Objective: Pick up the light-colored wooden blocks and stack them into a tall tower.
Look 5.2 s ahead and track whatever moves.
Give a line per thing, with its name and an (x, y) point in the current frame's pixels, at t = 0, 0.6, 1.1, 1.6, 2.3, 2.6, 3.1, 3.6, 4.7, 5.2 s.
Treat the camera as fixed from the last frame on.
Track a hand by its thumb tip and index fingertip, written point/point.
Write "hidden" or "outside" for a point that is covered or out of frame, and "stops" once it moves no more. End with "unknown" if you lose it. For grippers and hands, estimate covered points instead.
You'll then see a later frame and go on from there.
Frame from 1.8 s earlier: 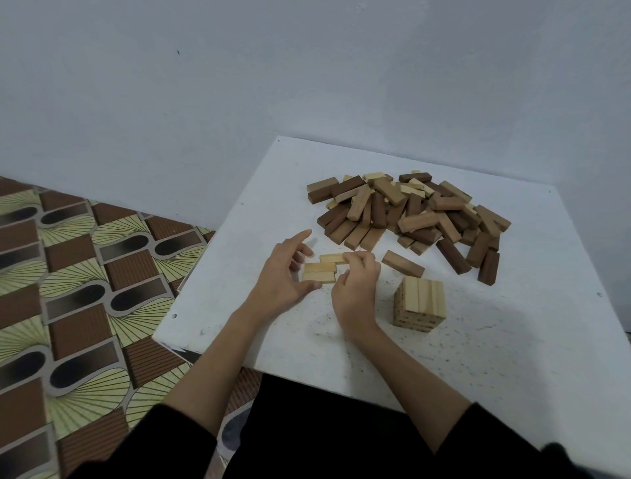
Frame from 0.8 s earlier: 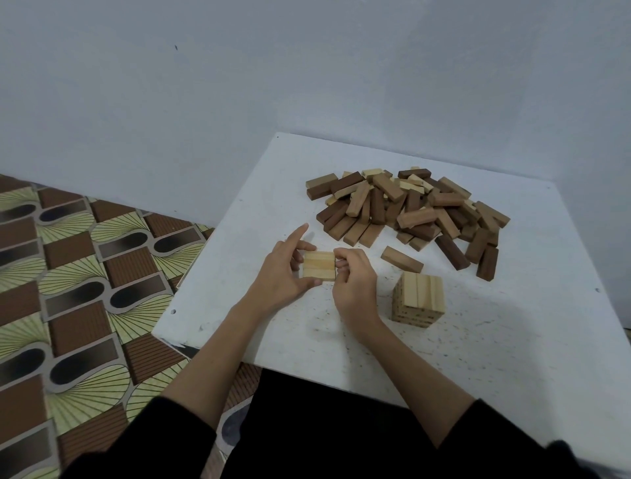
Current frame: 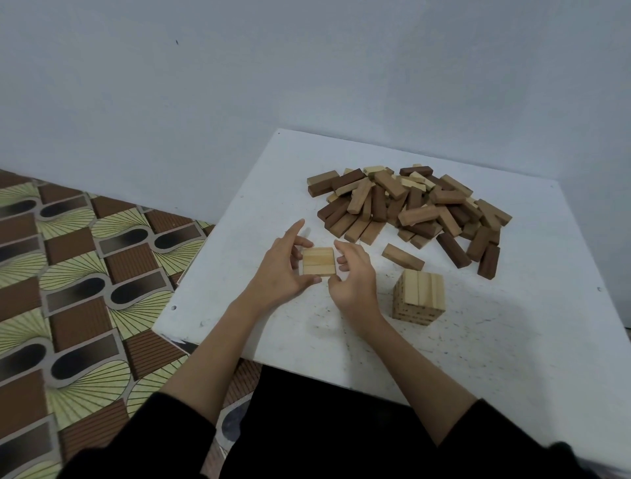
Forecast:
row of three light wooden blocks: (317, 262) (317, 259) (355, 222) (429, 278) (425, 285) stops
left hand: (321, 279)/(304, 221) (323, 274)/(304, 219) (355, 242)/(344, 174) (429, 300)/(425, 226) (429, 317)/(419, 236) (435, 312)/(422, 236) (425, 307)/(418, 236) (424, 318)/(430, 271) (436, 322)/(427, 256) (431, 322)/(412, 252)
right hand: (337, 277)/(337, 244) (327, 269)/(327, 236) (361, 239)/(360, 189) (431, 297)/(435, 243) (422, 308)/(430, 250) (422, 308)/(427, 252) (420, 306)/(426, 250) (418, 310)/(441, 260) (411, 305)/(441, 259) (414, 302)/(443, 258)

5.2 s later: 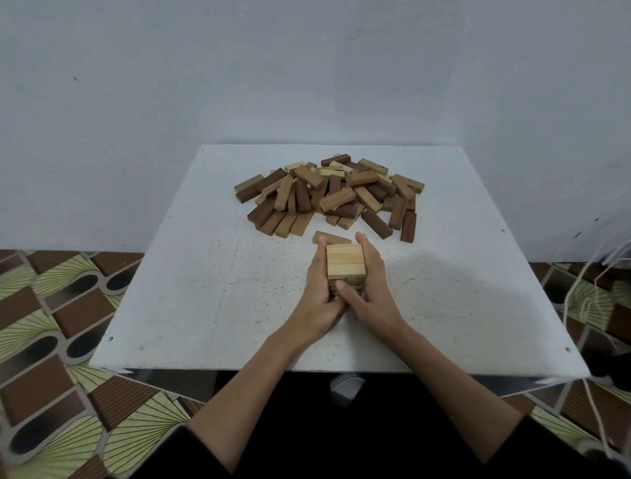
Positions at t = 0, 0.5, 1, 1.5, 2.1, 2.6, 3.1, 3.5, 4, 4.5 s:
row of three light wooden blocks: hidden hidden hidden hidden hidden hidden hidden hidden (334, 173) (340, 144)
reddish-brown wooden block: (337, 200) (337, 200) (337, 200) (337, 200) (337, 200) (325, 211) (313, 221) stops
left hand: (356, 291)/(328, 232) (357, 290)/(340, 234) (354, 291)/(329, 233) (348, 298)/(351, 240) (301, 224)/(310, 205) (333, 204)/(331, 190) (299, 220)/(305, 206) (300, 213)/(307, 199) (301, 208)/(310, 196) (301, 205)/(309, 193)
right hand: (334, 276)/(359, 232) (334, 276)/(357, 231) (346, 269)/(359, 231) (347, 271)/(360, 232) (352, 200)/(340, 177) (351, 205)/(348, 195) (363, 159)/(358, 154) (340, 174)/(343, 163) (337, 171)/(345, 159) (350, 151)/(346, 149)

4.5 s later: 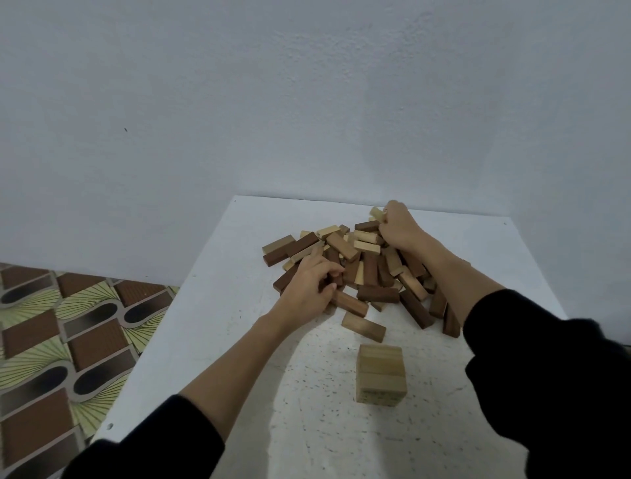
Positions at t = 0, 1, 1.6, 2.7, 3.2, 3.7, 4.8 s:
row of three light wooden blocks: (379, 214) (355, 218) (300, 294) (275, 348) (273, 349) (274, 350) (283, 321)
left hand: (333, 281)/(343, 269) (346, 241)/(345, 234) (294, 293)/(296, 281) (276, 370)/(273, 318) (276, 366)/(271, 318) (273, 369)/(268, 317) (281, 345)/(274, 279)
right hand: (389, 222)/(385, 220) (358, 225)/(376, 216) (298, 308)/(324, 302) (293, 327)/(292, 315) (283, 365)/(281, 314) (282, 362)/(278, 312) (287, 334)/(278, 271)

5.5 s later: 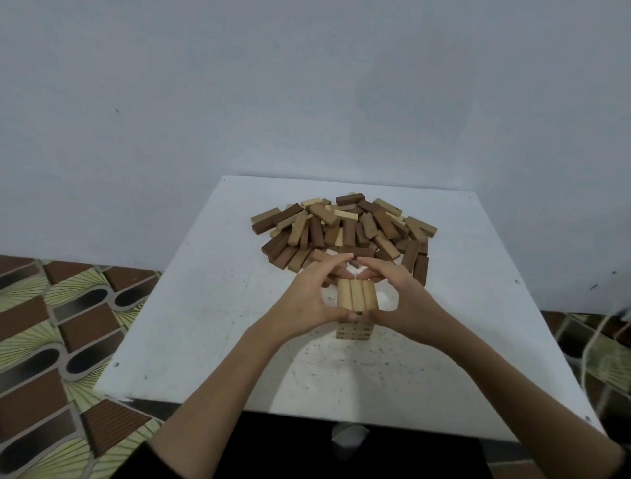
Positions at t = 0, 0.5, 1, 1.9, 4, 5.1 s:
left hand: (358, 319)/(352, 254) (360, 326)/(357, 261) (362, 321)/(357, 259) (371, 329)/(347, 261) (358, 344)/(339, 273) (356, 325)/(345, 256)
right hand: (358, 310)/(354, 256) (351, 324)/(357, 261) (348, 321)/(353, 262) (351, 331)/(368, 257) (341, 343)/(374, 273) (350, 324)/(360, 259)

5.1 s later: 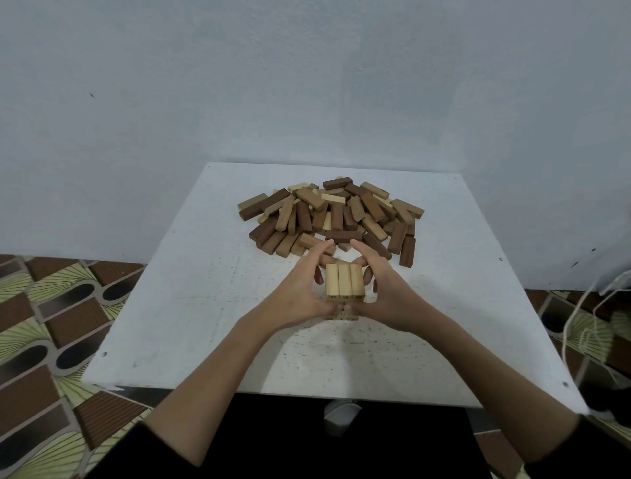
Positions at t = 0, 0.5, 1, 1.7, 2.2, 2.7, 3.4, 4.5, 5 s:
left hand: (344, 305)/(333, 238) (347, 304)/(333, 238) (352, 307)/(332, 237) (349, 309)/(332, 242) (350, 312)/(333, 243) (347, 311)/(331, 243) (344, 318)/(334, 251) (341, 319)/(334, 251) (348, 317)/(336, 247)
right hand: (339, 305)/(348, 240) (340, 306)/(348, 239) (339, 309)/(347, 241) (334, 314)/(345, 246) (334, 315)/(346, 246) (342, 316)/(356, 242) stops

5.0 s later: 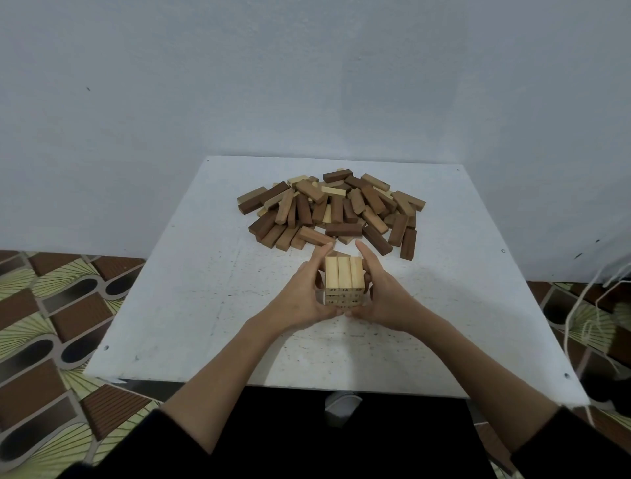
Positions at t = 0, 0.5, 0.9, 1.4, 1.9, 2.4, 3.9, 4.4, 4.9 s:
row of three light wooden blocks: (344, 274) (344, 273) (344, 273) (345, 272) (345, 272) (344, 272) (348, 288) stops
left hand: (348, 310)/(336, 240) (342, 314)/(334, 241) (340, 313)/(335, 244) (307, 314)/(323, 256) (302, 240)/(327, 235) (314, 239)/(335, 238) (319, 173)/(309, 179) (312, 178)/(309, 181) (276, 161)/(279, 163)
right hand: (342, 312)/(354, 238) (344, 315)/(355, 240) (345, 314)/(354, 241) (380, 309)/(367, 244) (384, 240)/(364, 237) (377, 244)/(351, 239) (334, 168)/(323, 168) (310, 172)/(299, 177) (308, 157)/(300, 154)

